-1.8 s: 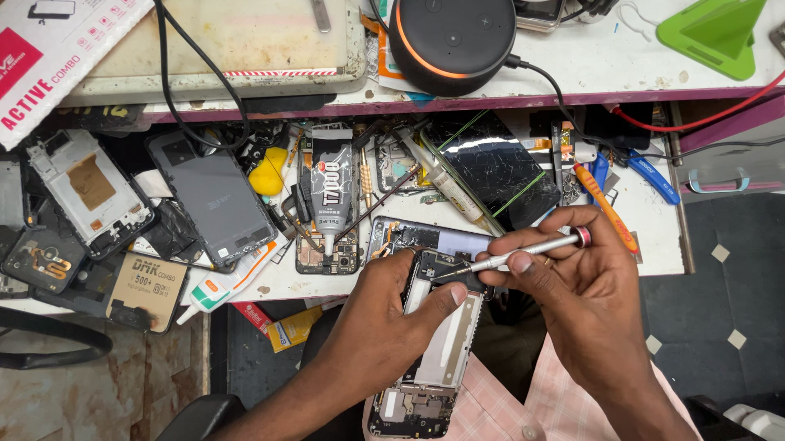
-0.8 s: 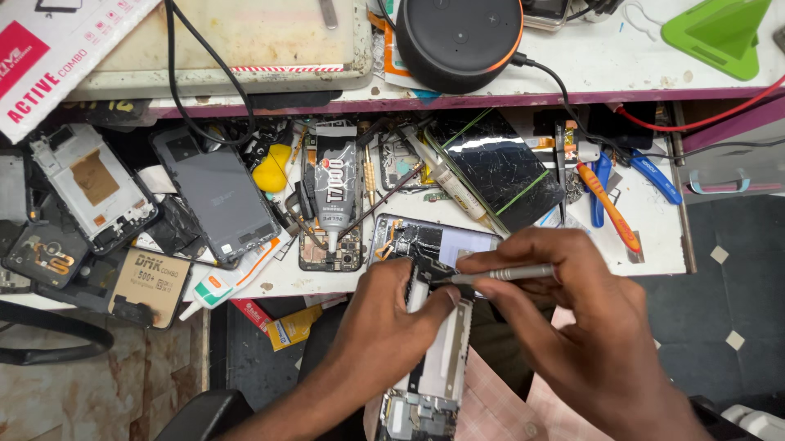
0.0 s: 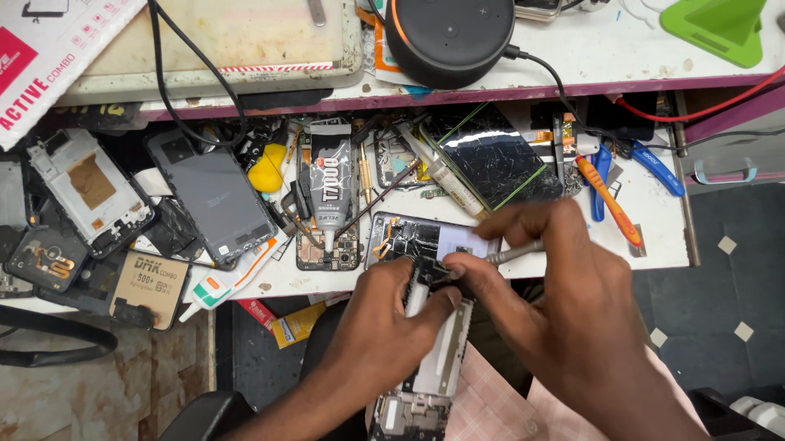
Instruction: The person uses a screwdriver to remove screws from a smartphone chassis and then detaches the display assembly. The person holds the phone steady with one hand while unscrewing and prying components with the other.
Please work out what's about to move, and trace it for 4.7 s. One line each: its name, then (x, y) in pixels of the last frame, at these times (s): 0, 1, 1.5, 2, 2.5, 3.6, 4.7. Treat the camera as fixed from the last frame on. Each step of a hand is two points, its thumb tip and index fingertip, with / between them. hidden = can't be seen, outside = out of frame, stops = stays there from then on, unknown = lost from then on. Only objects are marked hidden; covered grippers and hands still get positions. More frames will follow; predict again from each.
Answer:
opened smartphone chassis: (429, 355) (457, 366) (502, 380) (492, 375) (478, 372) (478, 354) (458, 372)
silver precision screwdriver with red cap: (513, 254) (545, 326) (596, 321) (653, 316) (593, 337) (541, 323) hidden
left hand: (454, 291)/(446, 287) (484, 322)/(484, 292) (472, 338)/(502, 307) (469, 335)/(490, 316) (467, 319)/(492, 298) (468, 317)/(480, 276) (462, 313)/(473, 295)
right hand: (468, 268)/(522, 232) (496, 325)/(497, 314) (541, 315)/(549, 321) (534, 313)/(534, 320) (515, 307)/(502, 306) (522, 307)/(516, 292) (619, 284)/(640, 279)

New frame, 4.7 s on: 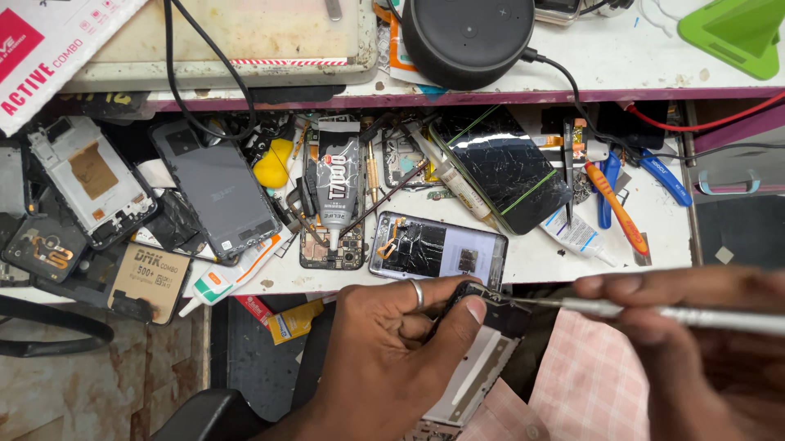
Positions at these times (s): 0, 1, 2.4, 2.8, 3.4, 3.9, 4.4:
opened smartphone chassis: (469, 374) (469, 381) (457, 360) (454, 364) (449, 355) (446, 349) (445, 342)
silver precision screwdriver with red cap: hidden hidden (622, 290) (587, 298) (571, 282) (608, 287) (581, 275)
left hand: (475, 313)/(485, 296) (473, 314)/(491, 309) (459, 280)/(467, 280) (461, 284)/(465, 281) (459, 274)/(466, 269) (453, 272)/(462, 260) (447, 263)/(459, 254)
right hand: (638, 290)/(660, 286) (559, 324)/(583, 330) (589, 284)/(673, 260) (534, 294)/(617, 250) (532, 288)/(595, 256) (578, 288)/(661, 264) (549, 281)/(580, 285)

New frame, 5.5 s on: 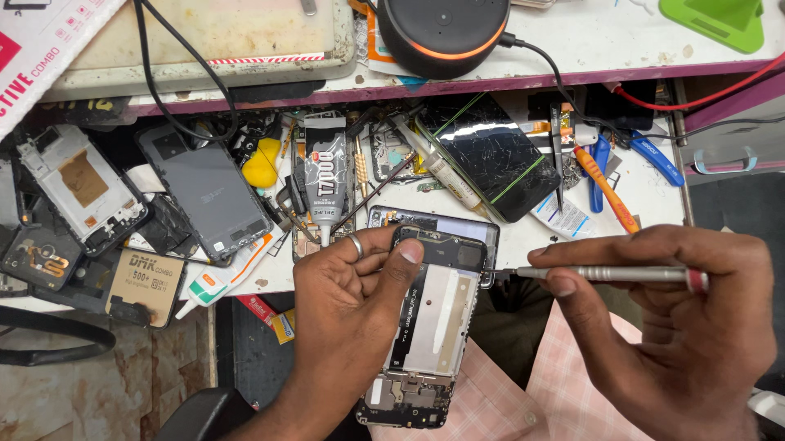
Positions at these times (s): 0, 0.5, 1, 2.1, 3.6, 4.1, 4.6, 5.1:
opened smartphone chassis: (424, 327) (422, 326) (418, 327) (421, 324) (422, 325) (434, 330) (447, 334) (415, 320)
silver precision screwdriver with red cap: (601, 273) (561, 281) (548, 267) (556, 265) (551, 241) (635, 250) (601, 292) (491, 372)
left hand: (416, 249)/(429, 240) (415, 250)/(427, 239) (408, 245)/(420, 239) (411, 249)/(423, 237) (412, 246)/(423, 238) (415, 249)/(435, 253) (408, 255)/(435, 262) (372, 231)/(393, 238)
right hand: (574, 274)/(641, 234) (529, 291)/(548, 264) (509, 273)/(577, 254) (522, 275)/(576, 262) (513, 243)/(580, 223) (605, 223)/(683, 201) (606, 260)/(595, 215) (446, 387)/(440, 372)

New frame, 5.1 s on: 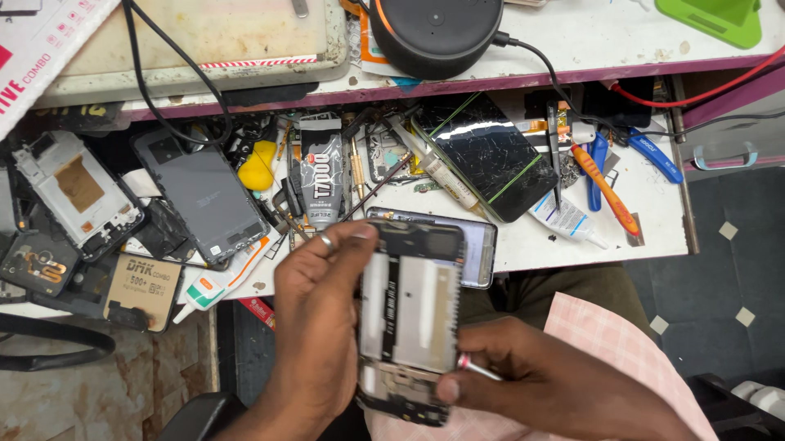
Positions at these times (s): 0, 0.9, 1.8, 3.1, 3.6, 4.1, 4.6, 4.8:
opened smartphone chassis: (410, 321) (446, 267) (500, 298) (377, 248) (387, 255) (390, 256) stops
silver precision screwdriver with red cap: (486, 372) (591, 346) (597, 330) hidden (466, 266) (465, 264) (484, 265) (492, 266)
left hand: (366, 233)/(387, 239) (375, 220)/(393, 238) (463, 308)/(471, 283) (346, 213)/(362, 214) (361, 220)/(377, 220) stops
right hand: (441, 388)/(436, 373) (555, 236)/(549, 266) (570, 260)/(566, 291) (459, 271)/(457, 255) (455, 266)/(461, 256) (462, 271)/(454, 250) (460, 273)/(463, 264) (461, 274)/(462, 271)

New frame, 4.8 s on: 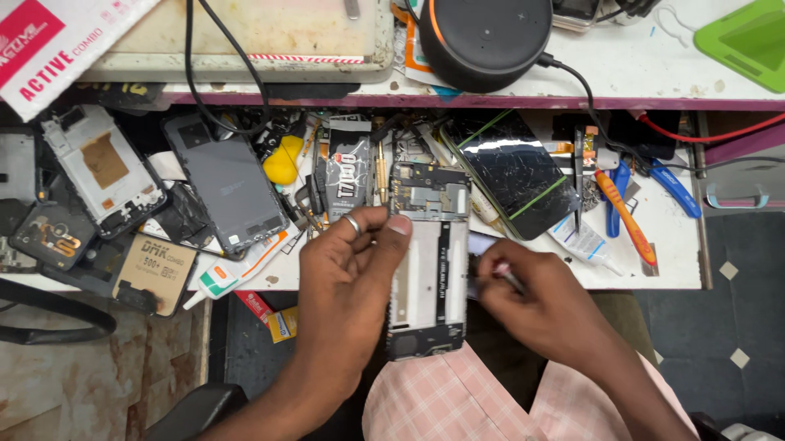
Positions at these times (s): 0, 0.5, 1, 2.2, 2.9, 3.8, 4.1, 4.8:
opened smartphone chassis: (428, 261) (495, 290) (504, 283) (514, 328) (525, 321) (501, 322) (512, 312) (512, 307)
silver precision screwdriver with red cap: (515, 282) (574, 319) (562, 337) (626, 273) (677, 260) (567, 327) (575, 317) (560, 335)
left hand: (402, 227)/(411, 228) (478, 294)/(466, 256) (471, 296)/(458, 260) (474, 331)/(454, 296) (477, 316)/(468, 281) (471, 291)/(464, 263) (465, 285)/(452, 243) (478, 292)/(473, 271)
right hand: (483, 287)/(484, 285) (508, 291)/(508, 285) (494, 298)/(500, 281) (624, 253)/(702, 204) (621, 279)/(618, 225) (505, 307)/(526, 251) (512, 283)/(531, 238) (505, 299)/(534, 262)

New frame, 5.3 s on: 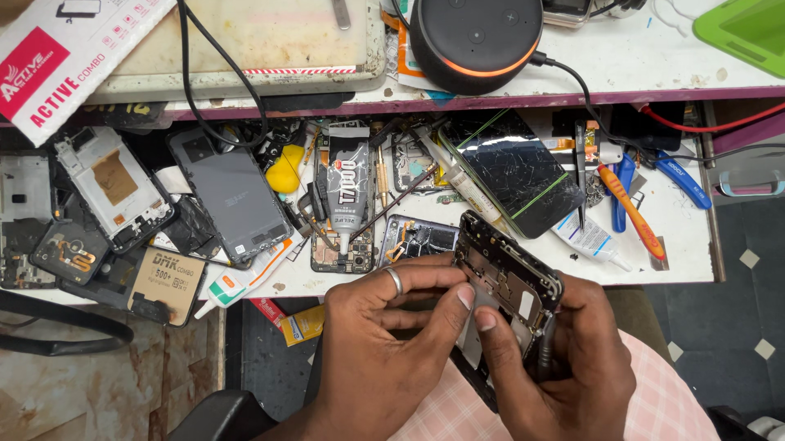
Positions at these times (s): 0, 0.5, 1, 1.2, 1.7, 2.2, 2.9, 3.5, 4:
opened smartphone chassis: (500, 312) (504, 307) (520, 293) (536, 284) (544, 286) (545, 285) (557, 289) (564, 297) (526, 319)
silver precision screwdriver with red cap: (546, 343) (571, 358) (579, 339) (587, 344) hidden hidden (591, 344) (589, 337) (588, 332)
left hand: (464, 296)/(466, 278) (462, 285)/(474, 272) (469, 300)/(477, 275) (477, 319)/(484, 283) (486, 317)/(468, 306) (481, 317)/(479, 300) (488, 316)/(483, 300) (490, 317)/(483, 304) (455, 288)/(457, 277)
right hand: (491, 315)/(523, 280) (512, 268)/(507, 228) (540, 267)/(537, 246) (550, 250)/(553, 227) (548, 264)/(562, 220) (549, 263)/(568, 223) (551, 285)/(592, 242) (549, 307)/(598, 281) (532, 308)/(542, 252)

